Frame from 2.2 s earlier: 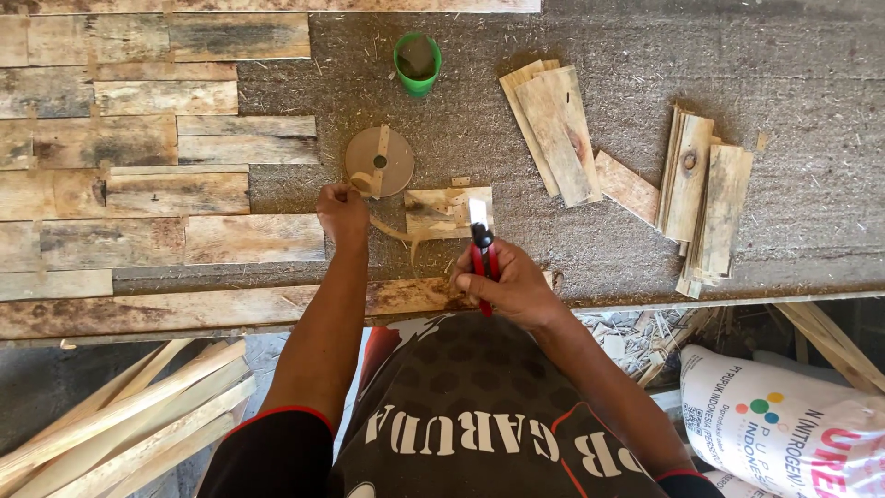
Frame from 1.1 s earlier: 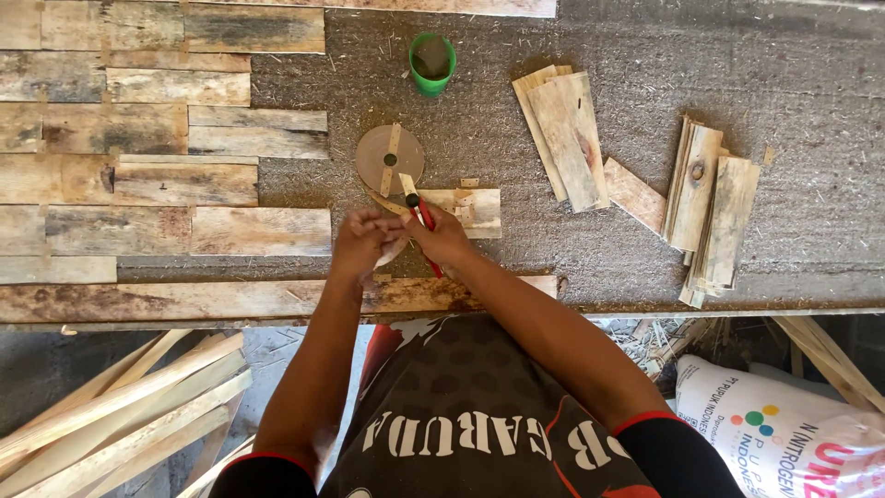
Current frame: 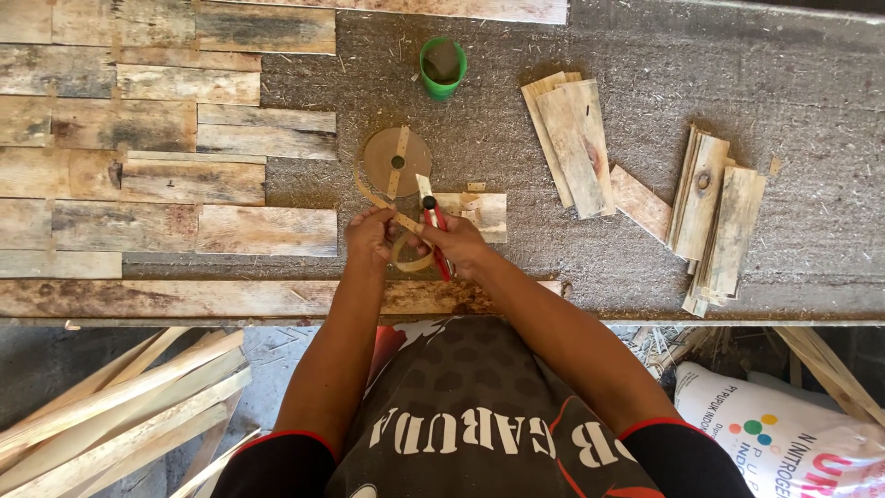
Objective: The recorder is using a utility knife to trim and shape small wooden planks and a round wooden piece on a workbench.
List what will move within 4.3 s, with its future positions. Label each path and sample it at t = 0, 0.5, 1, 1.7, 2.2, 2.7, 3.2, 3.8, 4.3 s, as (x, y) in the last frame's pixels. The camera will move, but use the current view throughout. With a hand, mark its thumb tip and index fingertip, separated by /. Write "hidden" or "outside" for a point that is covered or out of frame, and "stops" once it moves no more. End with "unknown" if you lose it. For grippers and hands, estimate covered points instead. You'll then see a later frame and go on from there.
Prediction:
red utility knife: (433, 221) (512, 259) (616, 282) (509, 305) (497, 324) (494, 321) (493, 313) stops
long strip of brown paper tape: (407, 223) (424, 238) (459, 259) (436, 268) (437, 278) (438, 272) stops
small scrap of brown tape: (476, 187) (476, 187) (476, 187) (476, 187) (476, 187) (472, 196) (469, 206) hidden hidden
left hand: (392, 205)/(380, 208) (355, 201)/(352, 203) (331, 208)/(327, 214) (421, 226)/(413, 215) (470, 169)/(469, 172) (472, 181)/(473, 175) (460, 209)/(462, 205) (464, 240)/(468, 176) (457, 243)/(468, 178)
right hand: (417, 227)/(416, 226) (497, 273)/(500, 272) (598, 312)/(595, 311) (504, 337)/(501, 331) (496, 357)/(494, 351) (491, 351)/(490, 344) (491, 344)/(487, 337) stops

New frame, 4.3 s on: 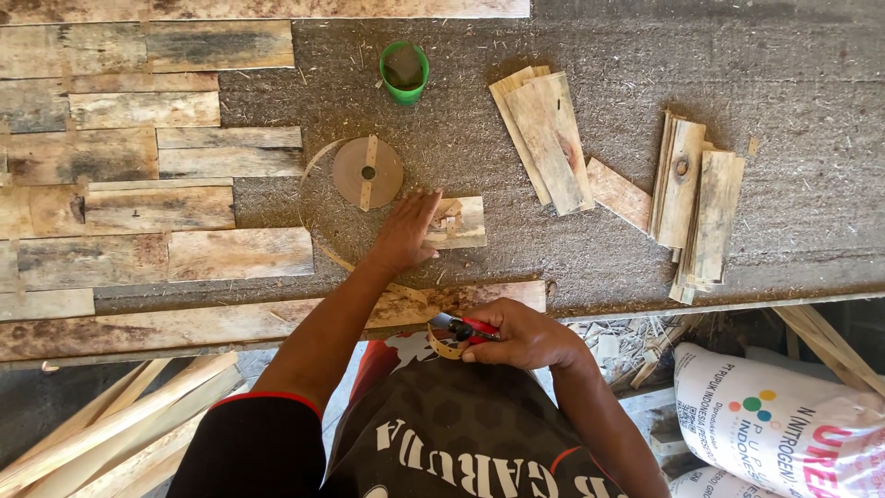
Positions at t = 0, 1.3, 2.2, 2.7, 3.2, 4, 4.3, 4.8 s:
red utility knife: (469, 329) (475, 205) (471, 188) (485, 192) (467, 216) (454, 215) (451, 217) (488, 224)
long strip of brown paper tape: (407, 290) (430, 280) (430, 290) (434, 256) (435, 254) (431, 258) (436, 257) (439, 258)
left hand: (437, 251)/(441, 186) (441, 246)/(442, 246) (436, 232)/(433, 228) (441, 222)/(443, 206) (438, 221)/(436, 193) (434, 220)/(436, 197) (438, 218)/(440, 194) (435, 205)/(435, 196)
right hand: (468, 360)/(469, 355) (468, 238)/(474, 230) (452, 210)/(463, 204) (481, 203)/(478, 193) (476, 225)/(472, 214) (472, 222)/(468, 218) (473, 226)/(465, 216) (500, 232)/(499, 229)

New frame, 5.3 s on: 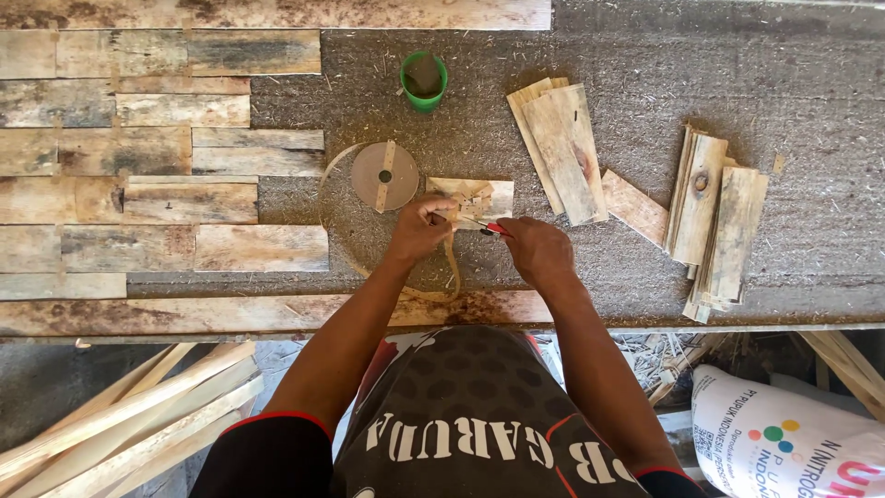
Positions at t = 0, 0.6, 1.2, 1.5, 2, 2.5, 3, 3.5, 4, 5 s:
red utility knife: (494, 228) (477, 224) (468, 222) (468, 223) (507, 234) (494, 229) (478, 226) (477, 225) (468, 223) (507, 236)
right hand: (503, 237)/(499, 224) (487, 231)/(484, 221) (491, 233)/(483, 223) (493, 235)/(484, 224) (522, 242)/(518, 237) (505, 236)/(502, 227) (489, 234)/(485, 219) (487, 230)/(484, 220) (491, 232)/(480, 224) (516, 242)/(517, 238)

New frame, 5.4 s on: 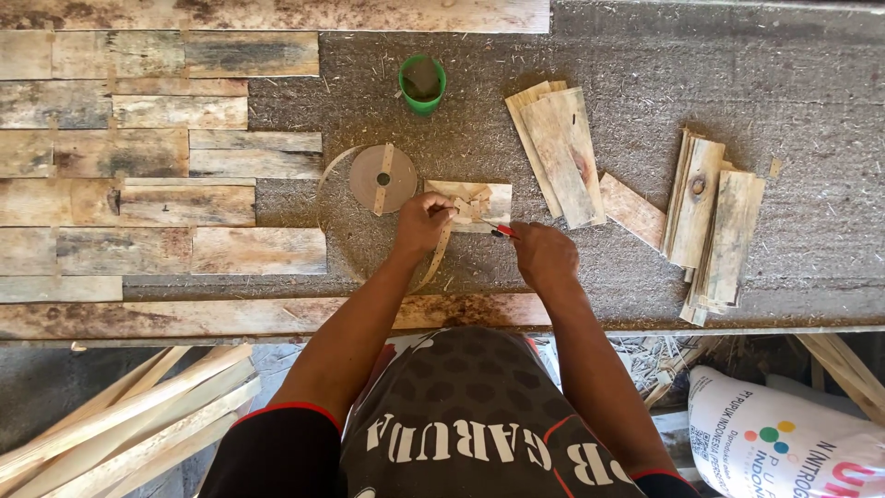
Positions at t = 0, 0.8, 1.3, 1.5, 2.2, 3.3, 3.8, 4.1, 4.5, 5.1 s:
red utility knife: (503, 231) (476, 225) (472, 223) (471, 222) (492, 236) (471, 229) (469, 226) (463, 225) (488, 235) (497, 234)
left hand: (454, 213)/(451, 209) (451, 226)/(452, 207) (451, 228)/(453, 204) (447, 227)/(454, 204) (461, 218)/(459, 194) (443, 227)/(447, 212) (447, 228)/(453, 209) (441, 230)/(451, 210) (453, 218)/(461, 193) (448, 213)/(451, 209)
right hand: (513, 238)/(514, 237) (484, 231)/(484, 220) (484, 225)/(482, 219) (492, 227)/(481, 218) (511, 245)/(504, 240) (485, 231)/(480, 222) (491, 233)/(478, 221) (486, 237)/(478, 226) (506, 245)/(501, 240) (511, 241)/(506, 234)

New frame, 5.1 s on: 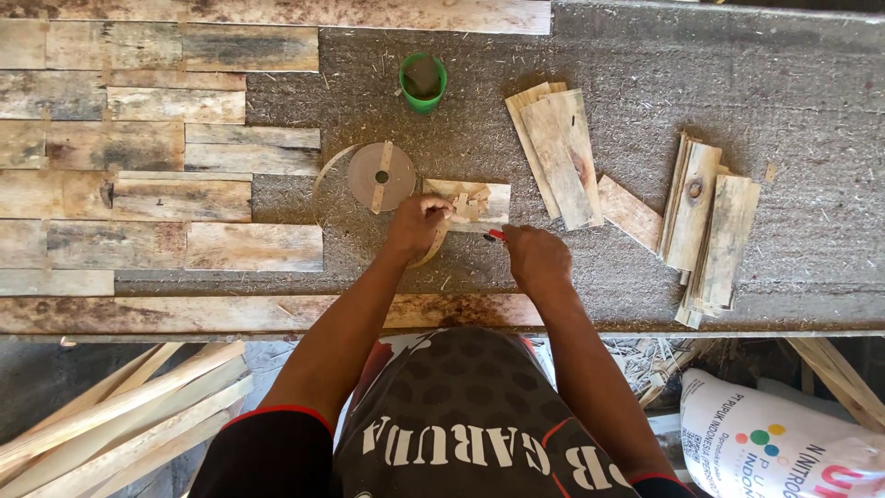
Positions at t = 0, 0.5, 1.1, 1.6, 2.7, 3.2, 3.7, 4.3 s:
red utility knife: (496, 235) (471, 227) (464, 220) (462, 221) (498, 235) (481, 227) (470, 217) (467, 217)
right hand: (511, 243)/(505, 235) (486, 230)/(480, 220) (486, 225)/(472, 210) (491, 229)/(472, 213) (512, 246)/(510, 240) (494, 232)/(489, 218) (492, 222)/(478, 207) (492, 223)/(477, 211)

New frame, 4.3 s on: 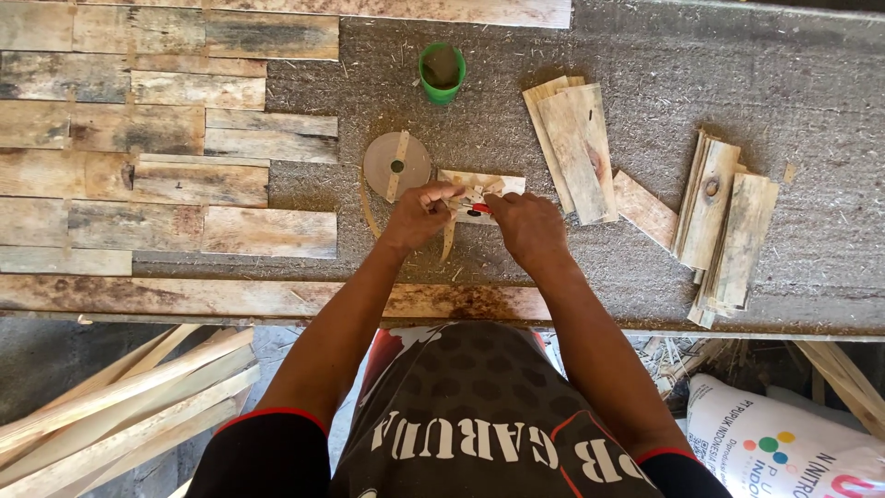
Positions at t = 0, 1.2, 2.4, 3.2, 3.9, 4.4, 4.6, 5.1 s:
red utility knife: (480, 209) (513, 235) (493, 220) (478, 216) (478, 219) (489, 230) (504, 231) (513, 226)
left hand: (451, 213)/(460, 189) (462, 214)/(479, 192) (452, 216)/(451, 203) (454, 219)/(459, 194) (457, 220)/(462, 197) (468, 214)/(473, 189) (469, 209)/(476, 180) (465, 206)/(471, 202)
right hand: (504, 216)/(490, 204) (535, 246)/(525, 239) (505, 227)/(501, 212) (492, 223)/(487, 210) (502, 229)/(489, 213) (505, 239)/(502, 235) (523, 242)/(518, 236) (525, 236)/(523, 228)

